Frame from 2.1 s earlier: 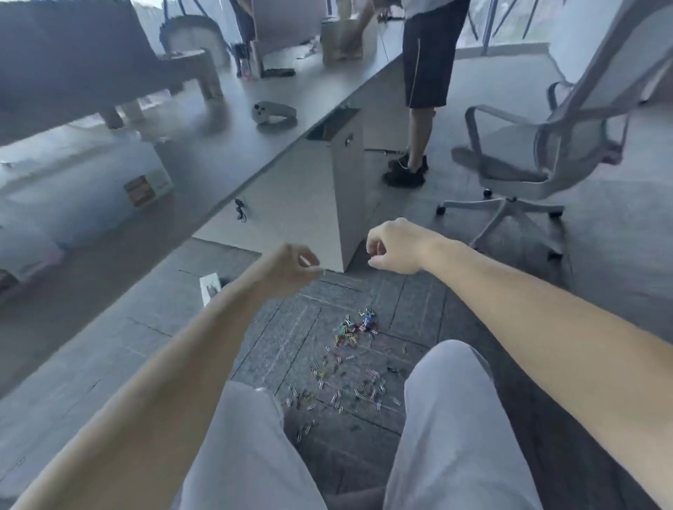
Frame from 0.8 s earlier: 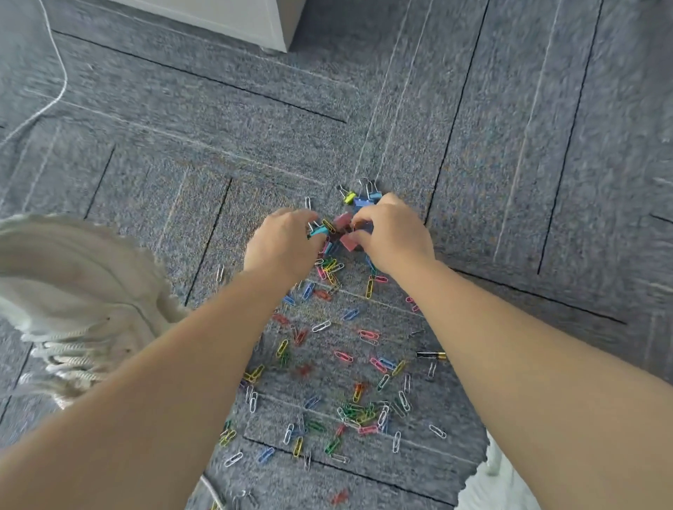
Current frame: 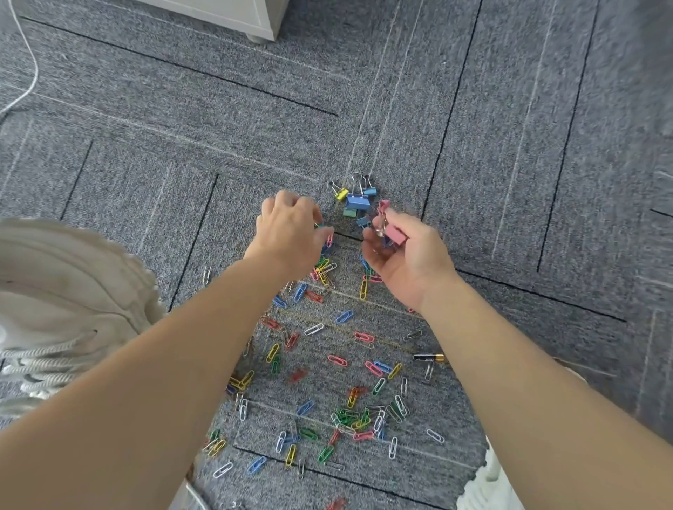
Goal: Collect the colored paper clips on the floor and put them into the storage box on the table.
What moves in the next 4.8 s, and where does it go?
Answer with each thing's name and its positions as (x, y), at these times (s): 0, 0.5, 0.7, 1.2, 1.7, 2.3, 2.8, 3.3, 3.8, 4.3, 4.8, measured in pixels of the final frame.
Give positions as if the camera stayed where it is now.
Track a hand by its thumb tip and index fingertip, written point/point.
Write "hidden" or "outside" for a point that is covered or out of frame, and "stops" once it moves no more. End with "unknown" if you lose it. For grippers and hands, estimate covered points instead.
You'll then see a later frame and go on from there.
bunch of pink and blue binder clips: (390, 231) (393, 234) (407, 237) (409, 240) (416, 237) (420, 228) (423, 221) (413, 230) hidden hidden hidden
bunch of teal, yellow and blue binder clips: (317, 229) (323, 230) (325, 230) (344, 198) (345, 186) (338, 191) (305, 180) (300, 180) (295, 180) (268, 212) (276, 221)
left hand: (330, 223)/(314, 213) (323, 211)/(335, 216) (317, 225)/(324, 218) (361, 196)/(343, 192) (339, 196)/(340, 198) (352, 198)/(333, 198) (321, 200)/(324, 197) (357, 215)/(330, 213) (307, 192)/(310, 198) (286, 213)/(285, 218) (295, 234)/(280, 232)
right hand: (380, 215)/(377, 217) (418, 196)/(394, 211) (416, 196)/(406, 215) (397, 209)/(407, 221) (405, 194)/(404, 213) (352, 184)/(374, 187) (405, 207)/(407, 201) (402, 199)/(399, 201) (351, 218)/(373, 221) (346, 217)/(357, 198) (348, 213)/(360, 224)

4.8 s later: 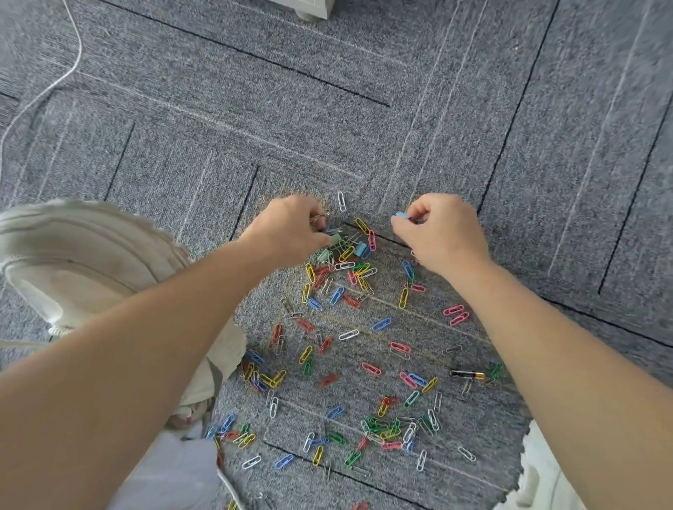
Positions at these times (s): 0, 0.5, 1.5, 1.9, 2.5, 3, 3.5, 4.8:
bunch of pink and blue binder clips: hidden (412, 256) (394, 269) (401, 274) (408, 268) (398, 272) (397, 276) (398, 253)
bunch of teal, yellow and blue binder clips: (318, 220) (315, 204) (331, 239) (321, 213) (321, 235) (320, 253) (304, 255) (310, 239)
left hand: (336, 235)/(321, 233) (313, 232)/(327, 227) (331, 243)/(333, 234) (331, 229)/(339, 220) (325, 234)/(333, 242) (333, 263)/(325, 257) (320, 259)/(322, 262) (333, 263)/(333, 256)
right hand: (395, 216)/(406, 229) (392, 232)/(381, 219) (380, 252)/(380, 252) (381, 251)/(381, 252) (403, 248)/(381, 235) (388, 222)/(394, 247) (379, 237)/(390, 253) (397, 223)/(393, 232)

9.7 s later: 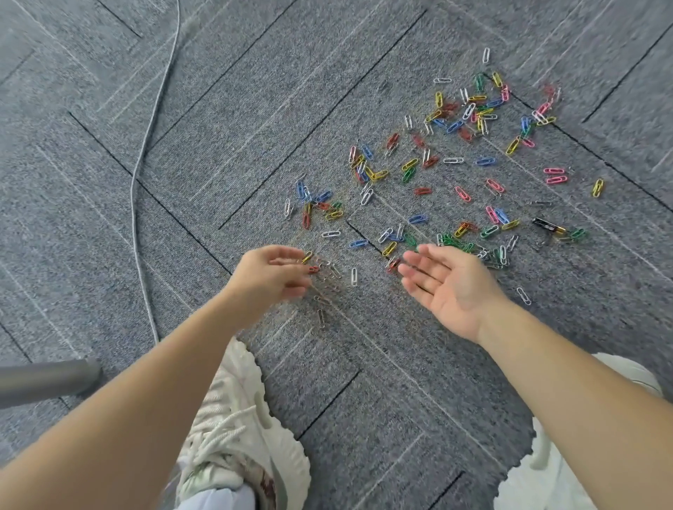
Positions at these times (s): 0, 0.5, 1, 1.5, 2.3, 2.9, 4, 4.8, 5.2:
pile of colored paper clips: (442, 189) (442, 189) (442, 189) (442, 189) (440, 177) (440, 182) (446, 167) (428, 174) (416, 189)
left hand: (306, 279)/(304, 265) (219, 273)/(234, 263) (220, 269)/(227, 262) (246, 257)/(247, 236) (349, 219)/(309, 185) (429, 276)/(382, 203) (434, 212)/(382, 167) (422, 167)/(340, 127) (423, 173)/(339, 125)
right hand: (422, 251)/(413, 252) (316, 280)/(301, 299) (275, 281)/(266, 293) (331, 213)/(320, 205) (407, 262)/(445, 218) (491, 281)/(536, 229) (468, 191)/(521, 153) (460, 129)/(476, 75) (418, 131)/(419, 96)

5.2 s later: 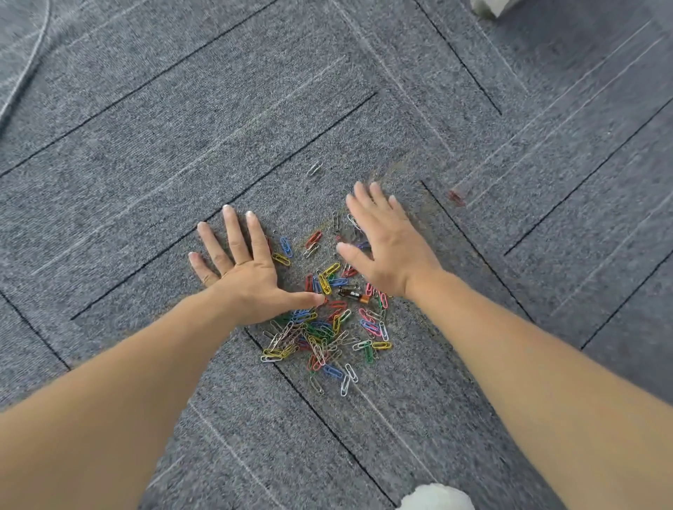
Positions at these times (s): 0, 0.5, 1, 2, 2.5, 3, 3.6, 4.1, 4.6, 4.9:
pile of colored paper clips: (331, 300) (331, 300) (336, 299) (335, 310) (323, 312) (343, 308) (317, 330) (323, 318) (329, 324) (323, 321)
black and gold battery: (353, 295) (353, 295) (353, 295) hidden hidden (413, 320) stops
left hand: (335, 303)/(252, 212) (331, 318)/(246, 216) (332, 314)/(248, 213) (332, 314)/(253, 215) (331, 314)/(256, 217) (334, 307)/(280, 242) (317, 363)/(259, 308) (313, 361)/(274, 302) (301, 351)/(318, 289) (322, 367)/(276, 282)
right hand: (340, 243)/(351, 194) (319, 219)/(318, 183) (390, 229)/(416, 187) (382, 284)/(402, 244) (356, 314)/(363, 311) (416, 333)/(425, 335) (318, 290)/(322, 245) (344, 292)/(348, 266) (337, 273)/(338, 237) (349, 307)/(341, 272)

